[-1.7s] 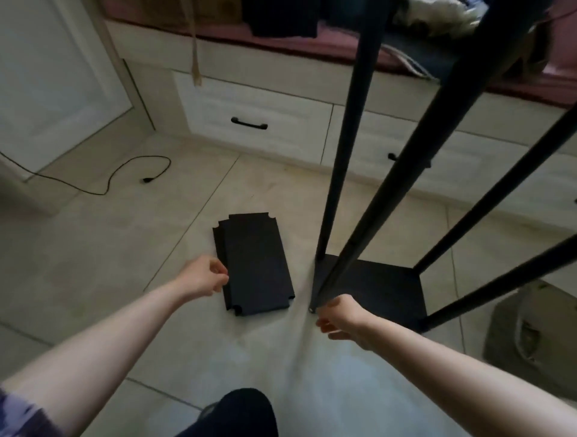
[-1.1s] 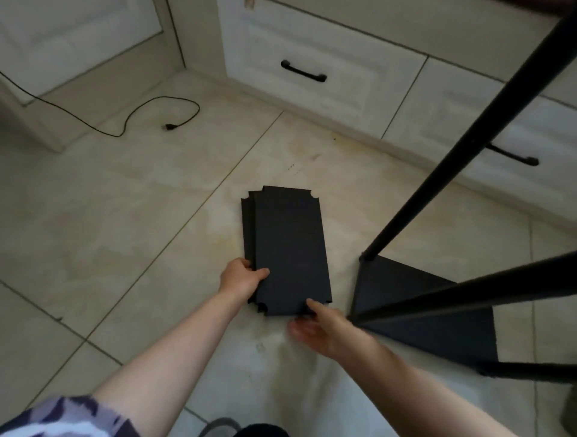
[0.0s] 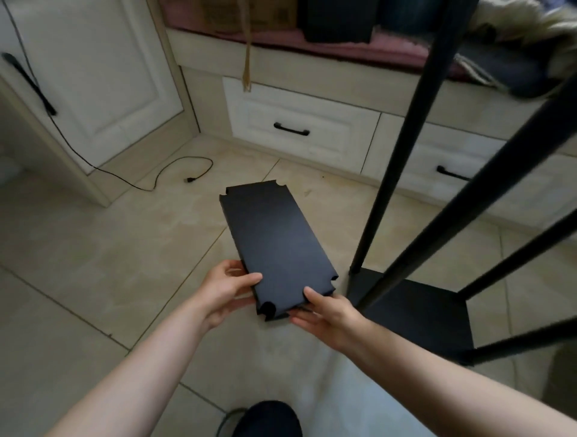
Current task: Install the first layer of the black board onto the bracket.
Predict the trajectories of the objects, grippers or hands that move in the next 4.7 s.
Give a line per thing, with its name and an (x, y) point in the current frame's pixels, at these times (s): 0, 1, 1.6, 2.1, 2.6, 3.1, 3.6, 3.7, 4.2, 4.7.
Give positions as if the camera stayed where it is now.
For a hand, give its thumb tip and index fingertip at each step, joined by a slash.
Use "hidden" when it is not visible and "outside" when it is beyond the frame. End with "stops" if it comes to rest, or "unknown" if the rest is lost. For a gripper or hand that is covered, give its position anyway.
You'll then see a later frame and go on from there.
black notched shelf board: (276, 243) (356, 125) outside outside outside outside outside outside outside outside
left hand: (260, 278)/(252, 268) outside unknown
right hand: (301, 292)/(305, 287) outside unknown

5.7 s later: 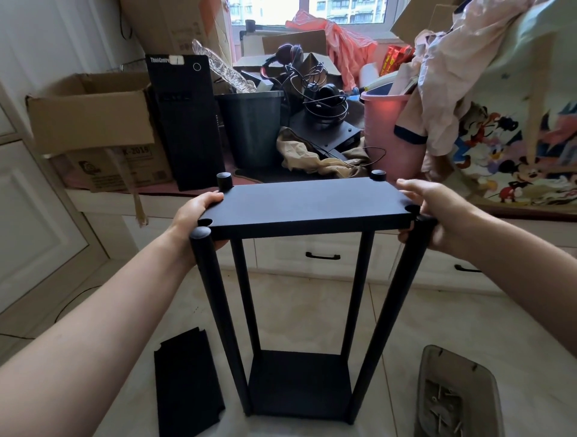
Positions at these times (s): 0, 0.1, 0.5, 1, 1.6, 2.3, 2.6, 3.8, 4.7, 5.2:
black notched shelf board: (307, 206) (306, 206) (306, 209) (309, 211) (309, 226) (308, 245) (309, 245) (310, 245) (305, 261) (305, 277)
left hand: (224, 194)/(234, 197) (223, 194)/(233, 198) (225, 199)/(235, 196) (227, 204)/(239, 196) (228, 216)/(236, 197) (234, 234)/(243, 218) (218, 230)/(235, 236) (213, 249)/(227, 251) (223, 266)/(237, 251) (229, 288)/(240, 266)
right hand: (392, 184)/(387, 200) (389, 188)/(393, 200) (385, 195)/(388, 204) (388, 202)/(380, 212) (381, 215)/(366, 206) (375, 236)/(363, 226) (376, 234)/(367, 229) (376, 230)/(363, 223) (373, 250)/(363, 246) (370, 267)/(360, 264)

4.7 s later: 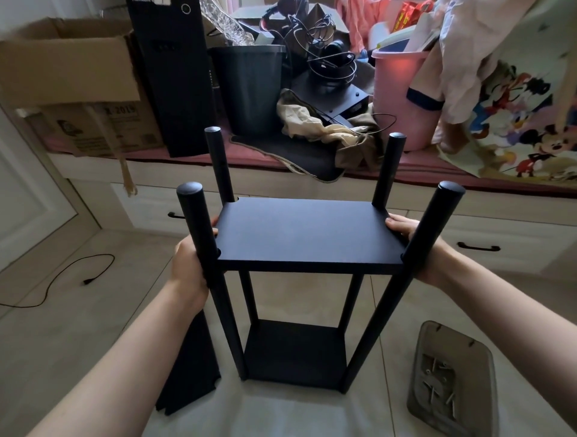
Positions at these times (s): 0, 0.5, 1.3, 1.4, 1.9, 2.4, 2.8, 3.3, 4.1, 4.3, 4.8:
black notched shelf board: (307, 232) (305, 250) (303, 272) (302, 275) (303, 282) (312, 280) (325, 282) (318, 287) stops
black four-post rack frame: (295, 353) (295, 353) (295, 353) (295, 353) (295, 353) (305, 348) (313, 356) (323, 376) (313, 363) stops
left hand: (216, 235)/(231, 220) (222, 259)/(234, 237) (226, 273)/(235, 253) (226, 276)/(235, 256) (228, 284)/(238, 267) (238, 266)/(250, 257) (245, 270)/(252, 273) (335, 321)/(334, 310) (323, 309)/(325, 296) stops
right hand: (381, 221)/(371, 217) (376, 240)/(365, 237) (368, 264)/(372, 251) (366, 268)/(374, 254) (367, 273)/(365, 260) (377, 289)/(367, 287) (387, 306)/(377, 299) (374, 309)/(365, 305) (363, 351)/(374, 310) (349, 346)/(350, 329) (353, 346)/(352, 324)

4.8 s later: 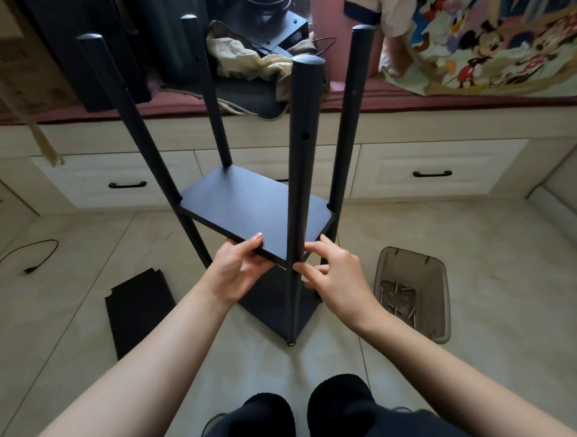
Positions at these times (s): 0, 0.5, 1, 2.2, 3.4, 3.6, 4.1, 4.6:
translucent gray plastic hardware box: (412, 294) (412, 294) (402, 300) (374, 320) stops
right hand: (294, 263)/(292, 244) (377, 300)/(387, 299) (369, 329)/(367, 313) (358, 324)/(357, 321) (307, 299)/(312, 288) (304, 299)/(310, 291) (305, 303)/(311, 299) (302, 294)/(309, 291)

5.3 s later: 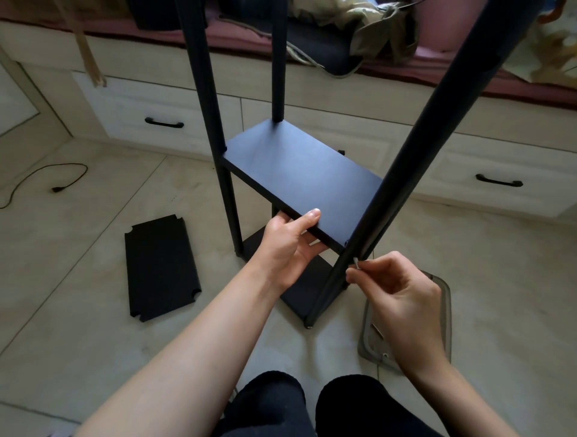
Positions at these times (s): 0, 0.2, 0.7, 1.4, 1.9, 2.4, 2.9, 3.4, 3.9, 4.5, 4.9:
silver bolt: (356, 263) (357, 264) (358, 261) (361, 271) (357, 264) (366, 266) (391, 265) (384, 265) (385, 260) (385, 257) (379, 257)
left hand: (318, 214)/(317, 201) (319, 213)/(318, 201) (319, 212)/(320, 200) (321, 211)/(321, 197) (322, 213)/(319, 198) (323, 213)/(321, 197) (341, 223)/(330, 206) (337, 225)/(324, 209) (337, 224)/(323, 210) (335, 223)/(323, 208) (335, 216)/(322, 202)
right hand: (349, 273)/(358, 273) (351, 273)/(361, 274) (351, 268)/(362, 275) (352, 289)/(355, 237) (345, 279)/(354, 238) (355, 279)/(366, 240) (386, 276)/(381, 231) (380, 269)/(392, 241) (377, 271)/(389, 269) (378, 266)/(388, 246) (371, 267)/(373, 222)

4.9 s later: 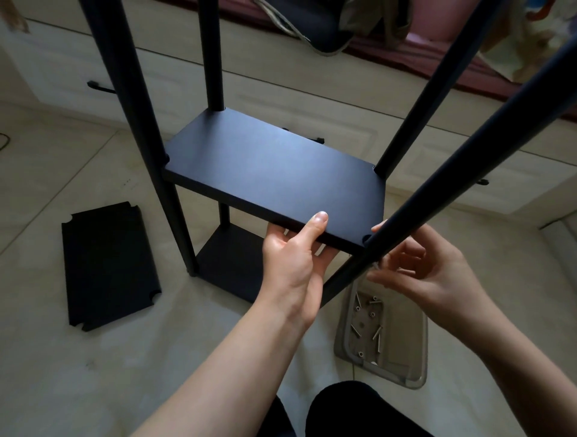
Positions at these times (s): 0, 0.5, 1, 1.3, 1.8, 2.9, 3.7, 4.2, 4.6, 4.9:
black notched shelf board: (277, 178) (277, 173) (277, 173) (278, 171) (279, 172) (281, 165) (284, 166) (290, 163) (302, 164) (314, 172)
black four-post rack frame: (234, 261) (234, 261) (234, 261) (234, 261) (234, 261) (256, 268) (263, 255) (297, 269) (321, 283) (321, 283)
silver bolt: (375, 266) (376, 263) (373, 264) hidden hidden (351, 263) (347, 268) (352, 263) hidden hidden
left hand: (325, 216)/(309, 199) (326, 217)/(310, 196) (322, 217)/(312, 197) (321, 214)/(313, 197) (320, 215)/(313, 198) (309, 210)/(308, 193) (365, 273)/(328, 194) (364, 275)/(337, 211) (371, 276)/(338, 215) (373, 276)/(351, 215)
right hand: (370, 280)/(370, 226) (374, 271)/(384, 230) (372, 270)/(371, 233) (366, 263)/(354, 249) (367, 265)/(380, 198) (355, 205)/(345, 199) (362, 206)/(346, 190) (354, 209)/(344, 196) (394, 228)/(371, 227) (372, 316)/(365, 316)

